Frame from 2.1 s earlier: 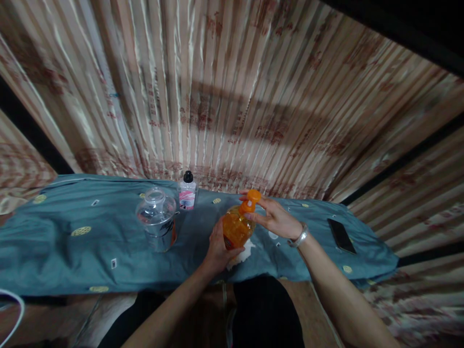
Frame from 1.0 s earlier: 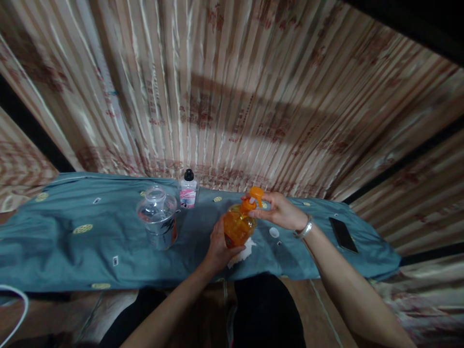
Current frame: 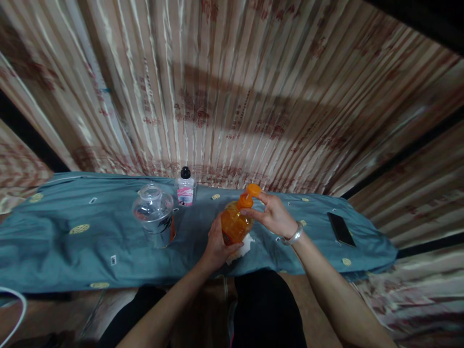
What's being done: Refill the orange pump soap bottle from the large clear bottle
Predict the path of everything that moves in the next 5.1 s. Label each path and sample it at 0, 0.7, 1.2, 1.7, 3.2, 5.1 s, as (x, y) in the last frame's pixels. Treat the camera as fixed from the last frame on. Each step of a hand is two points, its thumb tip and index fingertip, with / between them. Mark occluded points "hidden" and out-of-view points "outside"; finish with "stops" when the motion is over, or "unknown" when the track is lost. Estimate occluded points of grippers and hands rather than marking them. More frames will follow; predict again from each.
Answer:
right hand: (236, 210)/(239, 206) (239, 212)/(241, 207) (232, 211)/(242, 195) (243, 210)/(241, 197) (235, 207)/(239, 201) (233, 209)/(243, 193)

